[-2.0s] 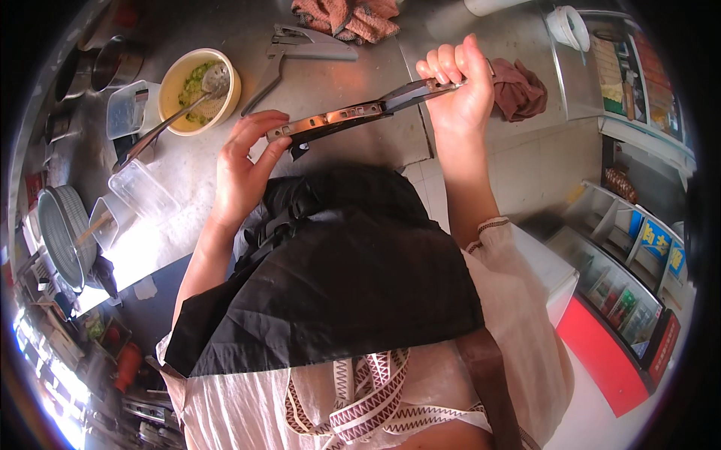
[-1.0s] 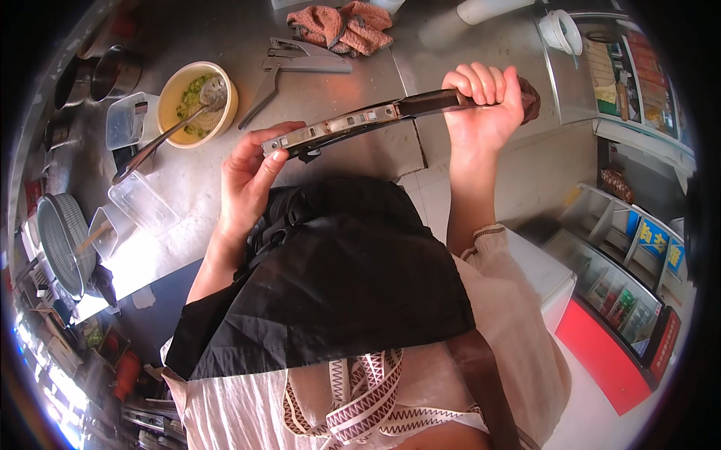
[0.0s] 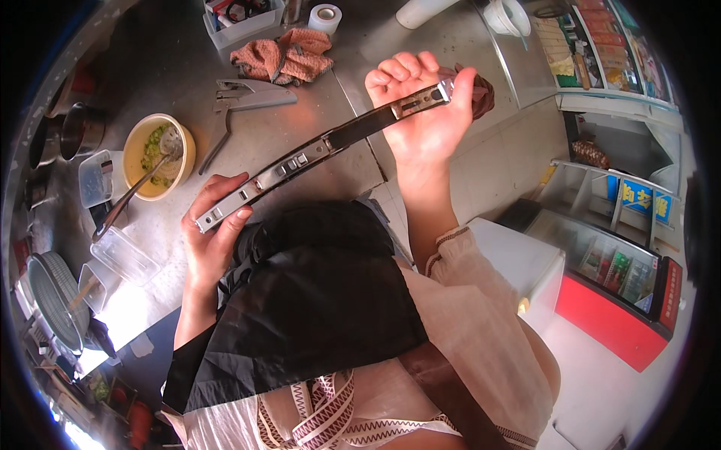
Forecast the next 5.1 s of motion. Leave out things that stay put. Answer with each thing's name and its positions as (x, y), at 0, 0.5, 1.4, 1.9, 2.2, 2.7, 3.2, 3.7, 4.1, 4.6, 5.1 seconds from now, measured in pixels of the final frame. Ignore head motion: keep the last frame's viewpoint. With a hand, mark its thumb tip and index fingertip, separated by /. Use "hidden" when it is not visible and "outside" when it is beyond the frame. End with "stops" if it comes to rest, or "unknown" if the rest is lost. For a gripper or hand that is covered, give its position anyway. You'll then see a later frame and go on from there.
black and chrome stapler: (329, 142) (329, 138) (322, 154) (326, 155) (322, 146) (290, 141) (282, 149) (279, 160) (282, 171) (289, 170) (282, 151)
left hand: (254, 208)/(244, 178) (245, 220)/(229, 186) (257, 210)/(248, 181) (283, 187)/(276, 164) (277, 186)/(269, 162) (232, 203)/(224, 180) (220, 213)/(212, 183) (212, 217)/(211, 186) (220, 222)/(217, 189) (224, 222)/(221, 189) (230, 208)/(222, 185)
right hand: (481, 73)/(435, 66) (460, 64)/(416, 63) (491, 74)/(427, 81) (451, 81)/(401, 98) (457, 60)/(406, 81) (399, 67)/(354, 91) (426, 68)/(371, 88) (450, 78)/(380, 96) (469, 92)/(389, 101) (474, 96)/(392, 100) (376, 84)/(348, 97)

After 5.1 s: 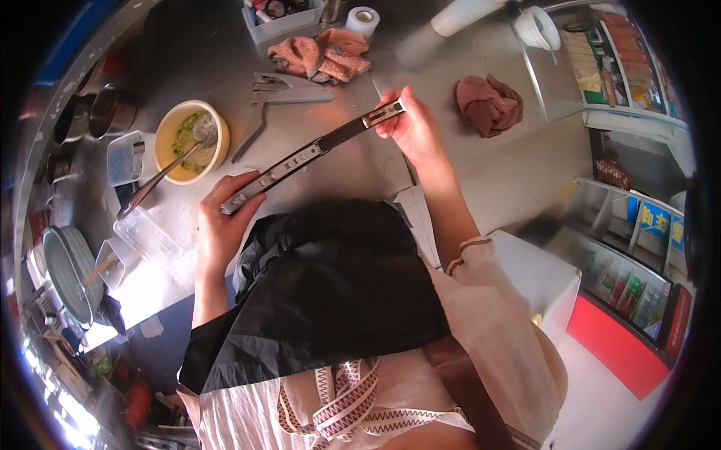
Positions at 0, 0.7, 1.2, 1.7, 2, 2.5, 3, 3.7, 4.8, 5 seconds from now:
black and chrome stapler: (320, 146) (318, 175) stops
gray plier stapler: (283, 92) (283, 92) (283, 92) (283, 92) (283, 92) (283, 92) (283, 92) (327, 129) (338, 163) (341, 161)
short strip of staples: hidden (235, 195) (235, 196) (234, 184) (265, 145) hidden hidden hidden hidden hidden
short strip of staples: hidden (253, 171) (253, 171) (251, 172) (269, 143) hidden hidden hidden hidden hidden
left hand: (261, 198)/(255, 176) (272, 210)/(269, 197) (240, 202)/(227, 207) (239, 191)/(236, 195) (271, 152)/(263, 152) (274, 166)/(267, 158) (274, 179)/(268, 172) (294, 167)/(288, 156) (295, 156)/(290, 154) (283, 164)/(278, 157)
right hand: (411, 89)/(384, 100) (375, 129)/(368, 138) (335, 138)/(342, 130) (252, 174)/(255, 163) (273, 138)/(268, 145) (263, 48)/(265, 50) (275, 99)/(272, 67) (335, 131)/(325, 112) (363, 122)/(339, 124) (399, 107)/(370, 102)

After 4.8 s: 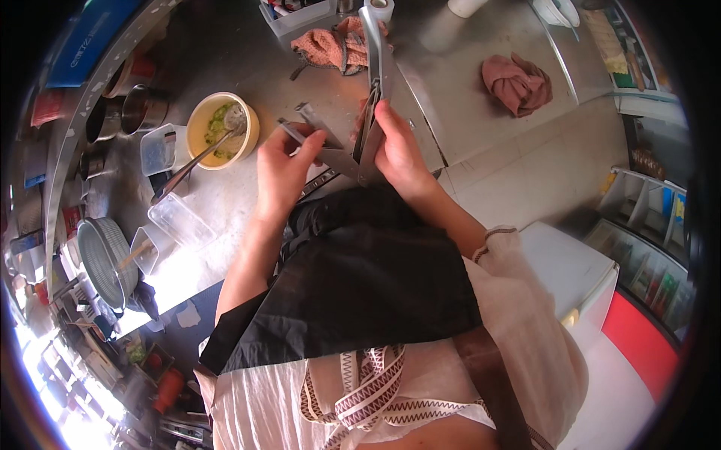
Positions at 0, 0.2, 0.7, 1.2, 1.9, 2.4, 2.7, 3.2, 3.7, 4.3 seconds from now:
gray plier stapler: (363, 141) (365, 137) (376, 130) (372, 135) (358, 130) (345, 120) (340, 122) (346, 112) (348, 95) (399, 61)
left hand: (320, 134)/(316, 134) (308, 142)/(303, 136) (303, 157)/(291, 136) (308, 162)/(293, 144) (327, 166)/(316, 141) (315, 143)/(303, 117) (317, 132)/(303, 115) (322, 122)/(311, 102) (316, 114)/(306, 99) (331, 154)/(325, 138)
right hand: (385, 100)/(363, 104) (418, 82)/(390, 79) (449, 80)/(413, 63) (447, 81)/(410, 68) (368, 103)/(342, 106) (329, 133)/(328, 118) (336, 119)/(326, 112) (346, 101)/(335, 93) (337, 102)/(333, 86) (387, 66)/(386, 55)

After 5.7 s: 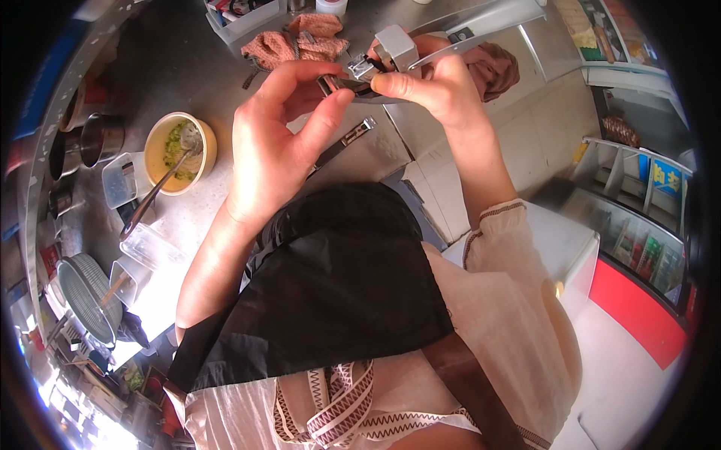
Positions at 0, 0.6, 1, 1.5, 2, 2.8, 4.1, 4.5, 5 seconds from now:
gray plier stapler: (381, 70) (386, 67) (391, 54) (396, 54) (395, 63) (317, 68) (327, 59) (347, 50) (322, 57)
left hand: (343, 97)/(332, 74) (249, 89)/(257, 67) (226, 110)/(231, 81) (233, 120)/(232, 92) (233, 120)/(235, 91) (270, 106)/(266, 72) (285, 96)/(283, 67) (309, 91)/(298, 59) (246, 92)/(279, 77)
right hand: (375, 83)/(368, 61) (467, 4)/(434, 1) (525, 20)/(489, 1) (542, 22)/(508, 8) (527, 28)/(489, 5) (312, 93)/(305, 54) (331, 70)/(326, 51) (349, 57)/(325, 41) (321, 64)/(302, 60)

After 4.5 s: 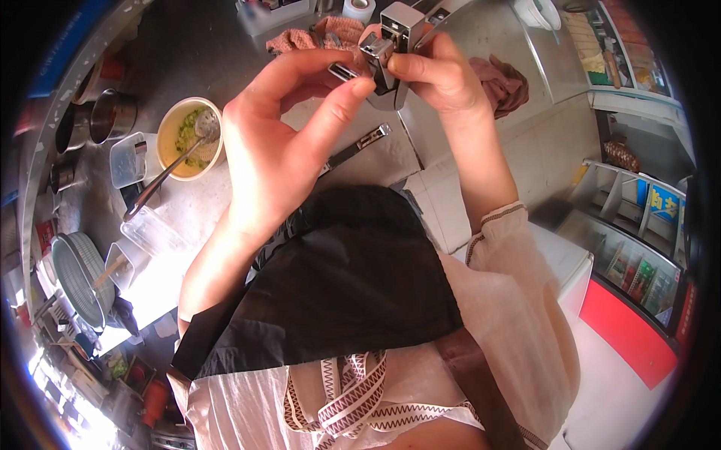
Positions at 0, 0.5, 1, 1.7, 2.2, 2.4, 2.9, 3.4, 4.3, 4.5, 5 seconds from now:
gray plier stapler: (389, 56) (391, 56) (414, 52) (374, 43) (383, 29) (393, 18) (409, 13) (315, 70) (306, 100) (316, 101) (320, 104)
left hand: (352, 88)/(344, 57) (297, 78)/(325, 71) (301, 111)/(296, 83) (343, 74)/(324, 47) (354, 78)/(345, 49) (363, 85)/(353, 57) (381, 82)/(364, 49) (333, 94)/(318, 89) (299, 124)/(286, 124) (302, 128)/(291, 127) (294, 132)/(281, 126)
right hand: (389, 63)/(366, 45) (366, 65)/(343, 59) (335, 75)/(321, 57) (372, 34)/(349, 45) outside (408, 4)/outside (434, 7)/(413, 6) (339, 30)/(316, 37) (392, 111)/(387, 106) (394, 134)/(390, 122) (387, 140)/(384, 125)

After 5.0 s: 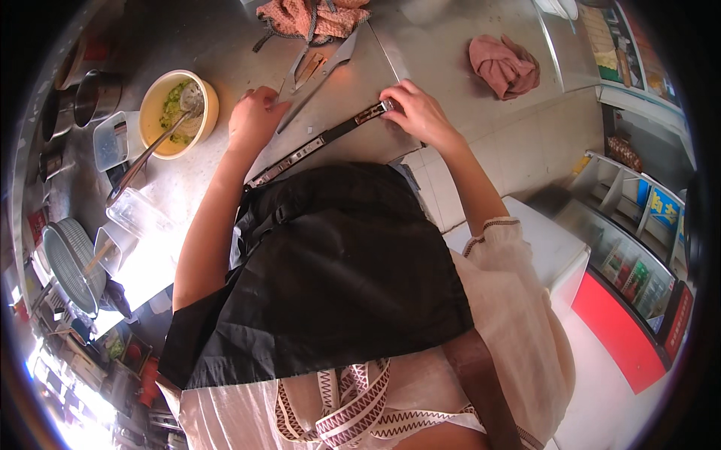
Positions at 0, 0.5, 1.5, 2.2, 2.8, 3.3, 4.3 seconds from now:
black and chrome stapler: (322, 138) (312, 154) (405, 282) (506, 280) (478, 261) (460, 246) (401, 224)
left hand: (286, 104)/(272, 97) (280, 180)/(273, 171) (288, 173)/(288, 142) (289, 169)/(295, 139) (287, 164)/(294, 137) (301, 226)/(294, 192) (313, 163)/(304, 148)
right hand: (387, 115)/(385, 99) (376, 118)/(375, 106) (489, 108)/(492, 88) (520, 130)/(536, 111) (528, 148)/(543, 128) (490, 107)/(486, 85) (459, 106)/(445, 84)

